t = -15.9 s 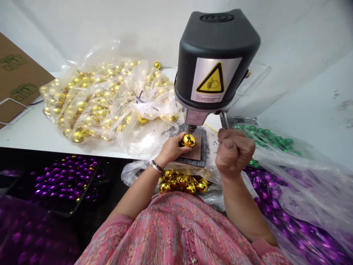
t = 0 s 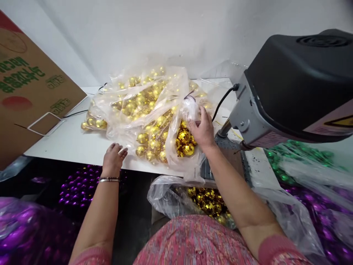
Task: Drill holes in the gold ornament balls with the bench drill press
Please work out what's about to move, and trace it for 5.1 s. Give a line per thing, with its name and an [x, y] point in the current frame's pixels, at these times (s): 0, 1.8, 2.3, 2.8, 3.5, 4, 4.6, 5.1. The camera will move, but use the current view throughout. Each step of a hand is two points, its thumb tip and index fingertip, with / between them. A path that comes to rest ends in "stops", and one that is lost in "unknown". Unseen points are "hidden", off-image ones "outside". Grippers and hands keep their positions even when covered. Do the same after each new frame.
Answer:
gold ornament ball: hidden [214, 180] [222, 185] [218, 165] [225, 154] [227, 154] stops
left hand: [119, 143]/[117, 141] [206, 177]/[217, 175] [233, 197]/[218, 172] [226, 171]/[213, 157] [232, 161]/[224, 148] [234, 164]/[225, 146] stops
right hand: [192, 120]/[197, 105] [211, 189]/[214, 169] [224, 197]/[227, 178] [230, 192]/[223, 184] [230, 205]/[221, 202] [228, 209]/[220, 208] outside outside

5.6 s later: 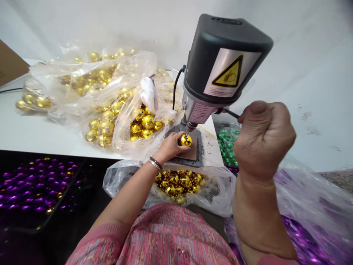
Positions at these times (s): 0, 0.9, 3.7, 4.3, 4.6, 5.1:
drill press lever with red knob: [237, 116] [230, 124] hidden hidden [242, 112] [233, 120]
right hand: [257, 103]/[242, 123] [239, 132]/[241, 122] unknown

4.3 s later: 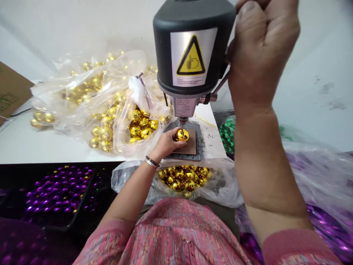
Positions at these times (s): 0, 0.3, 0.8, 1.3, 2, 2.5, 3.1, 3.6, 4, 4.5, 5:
gold ornament ball: [183, 135] [183, 136] [183, 136] [182, 136] [180, 150] hidden hidden hidden hidden hidden hidden
gold ornament ball: hidden hidden hidden hidden hidden hidden [164, 138] [175, 134] [182, 135] stops
drill press lever with red knob: hidden [221, 101] [215, 110] [215, 113] [224, 87] [223, 89] [228, 78] [227, 77] [225, 77] [228, 90] [217, 112]
left hand: [186, 143]/[183, 128] [186, 144]/[183, 129] [186, 144]/[184, 131] [186, 144]/[184, 132] [180, 160]/[182, 142] [144, 135]/[148, 127] [165, 143]/[168, 133] [180, 137]/[179, 135] [186, 140]/[183, 132] stops

